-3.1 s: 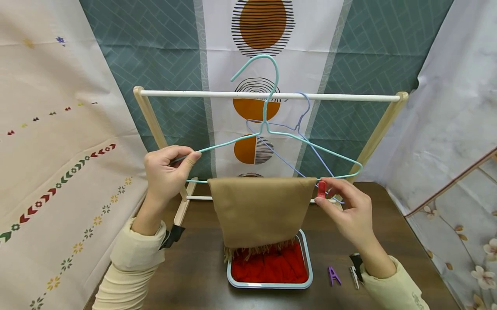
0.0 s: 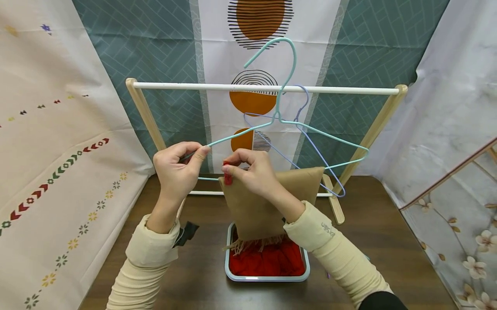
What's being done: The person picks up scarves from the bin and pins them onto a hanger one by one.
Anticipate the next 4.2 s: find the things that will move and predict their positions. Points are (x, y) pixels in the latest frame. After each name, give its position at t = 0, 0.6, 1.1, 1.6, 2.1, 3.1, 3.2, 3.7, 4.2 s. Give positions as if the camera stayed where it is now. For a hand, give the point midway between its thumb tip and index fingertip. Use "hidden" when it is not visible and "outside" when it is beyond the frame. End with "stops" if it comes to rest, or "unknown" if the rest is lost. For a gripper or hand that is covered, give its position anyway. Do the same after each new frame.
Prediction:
mint green hanger: (277, 121) (279, 127) (279, 129) (276, 128) (271, 127) (263, 125) (263, 125) (258, 123) (257, 124)
red clothespin: (228, 173) (228, 168) (229, 169) (229, 169) (223, 169) (217, 169) (217, 169) (212, 167) (212, 168)
left hand: (204, 149) (208, 153) (210, 155) (209, 156) (204, 156) (196, 155) (196, 155) (191, 153) (189, 154)
right hand: (220, 166) (222, 165) (224, 161) (236, 166) (253, 176) (292, 194) (296, 195) (319, 199) (331, 204)

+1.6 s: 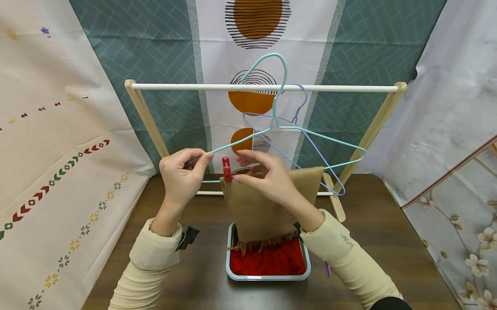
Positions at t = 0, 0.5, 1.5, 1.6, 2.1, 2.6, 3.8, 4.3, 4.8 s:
mint green hanger: (274, 127) (268, 126) (261, 125) (261, 125) (255, 123) stops
tan fringed scarf: (266, 209) (264, 207) (261, 205) (261, 205) (259, 201) stops
red clothespin: (227, 169) (221, 169) (215, 169) (215, 169) (211, 167) stops
left hand: (207, 156) (202, 156) (194, 155) (194, 155) (189, 154) stops
right hand: (234, 165) (252, 176) (290, 194) (295, 194) (318, 198) (330, 203) (350, 225) (359, 236) (364, 252)

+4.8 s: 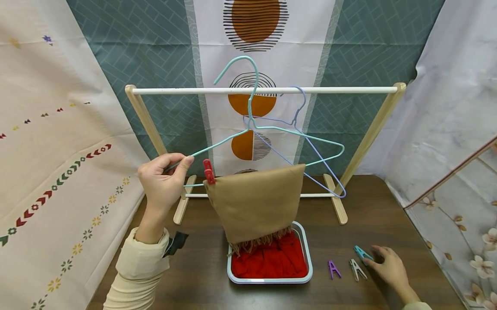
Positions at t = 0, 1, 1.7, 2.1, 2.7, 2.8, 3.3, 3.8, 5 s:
mint green hanger: (252, 127) (251, 129) (251, 130) (251, 130) (255, 133) (255, 132) (256, 134) (258, 135) (261, 137)
turquoise clothespin: (363, 253) (367, 252) (369, 233) (373, 220) (369, 205) (367, 202) (353, 188) (336, 180) (297, 178)
right hand: (366, 254) (372, 256) (375, 237) (381, 224) (380, 203) (378, 199) (368, 183) (351, 172) (312, 172)

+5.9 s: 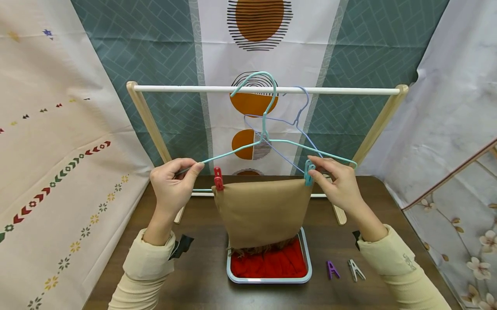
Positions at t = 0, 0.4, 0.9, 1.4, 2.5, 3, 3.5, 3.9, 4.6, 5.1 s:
mint green hanger: (265, 139) (265, 140) (263, 140) (262, 141) (273, 140) (278, 138) (276, 136) (274, 130) (259, 113) (233, 101)
tan fringed scarf: (263, 214) (263, 214) (261, 214) (261, 215) (270, 210) (274, 207) (274, 206) (270, 202) (259, 192) (243, 177)
red clothespin: (218, 179) (218, 179) (217, 178) (216, 179) (227, 164) (234, 159) (232, 157) (228, 154) (217, 139) (203, 126)
turquoise clothespin: (309, 172) (308, 172) (307, 172) (308, 173) (315, 180) (321, 182) (321, 181) (319, 177) (305, 163) (277, 151)
left hand: (197, 165) (197, 165) (195, 165) (195, 165) (185, 156) (156, 155) (149, 140) (150, 137) (158, 141) (157, 143)
right hand: (308, 167) (314, 167) (337, 160) (324, 160) (339, 171) (346, 173) (347, 173) (346, 169) (330, 155) (296, 142)

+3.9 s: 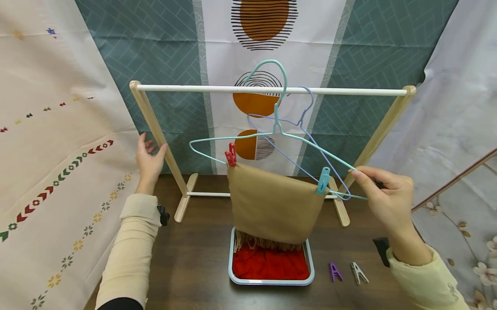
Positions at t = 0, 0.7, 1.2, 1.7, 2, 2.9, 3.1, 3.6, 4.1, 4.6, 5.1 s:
mint green hanger: (277, 132) (263, 114) (236, 101) (210, 104) (201, 108) (194, 123) (193, 126) stops
tan fringed scarf: (273, 205) (262, 195) (246, 180) (224, 180) (218, 181) (212, 183) (213, 185) stops
red clothespin: (231, 155) (220, 140) (206, 127) (188, 128) (185, 130) (183, 139) stops
turquoise clothespin: (323, 180) (309, 166) (281, 154) (251, 150) (239, 153) (228, 162) (226, 166) (223, 169) stops
left hand: (152, 137) (160, 141) (160, 142) (159, 143) (160, 143) (159, 143) (160, 143) (160, 143) (158, 147) (163, 161) (177, 172)
right hand: (351, 172) (335, 158) (301, 144) (264, 142) (250, 146) (232, 156) (231, 160) (238, 168) (269, 189) (281, 198) (291, 208)

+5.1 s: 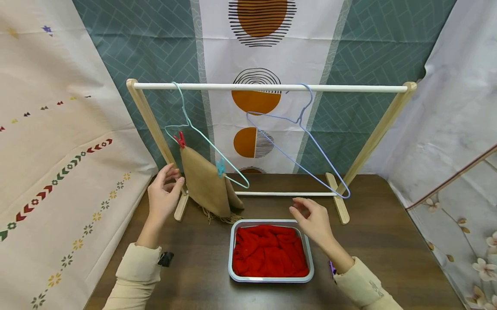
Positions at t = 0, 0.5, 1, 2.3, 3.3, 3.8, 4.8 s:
red scarf: (270, 251) (270, 251) (270, 251) (270, 251) (270, 251) (272, 250) (272, 238)
left hand: (175, 171) (186, 181) (206, 195) (252, 228) (263, 234) (263, 235) (261, 211)
right hand: (290, 206) (300, 224) (303, 237) stops

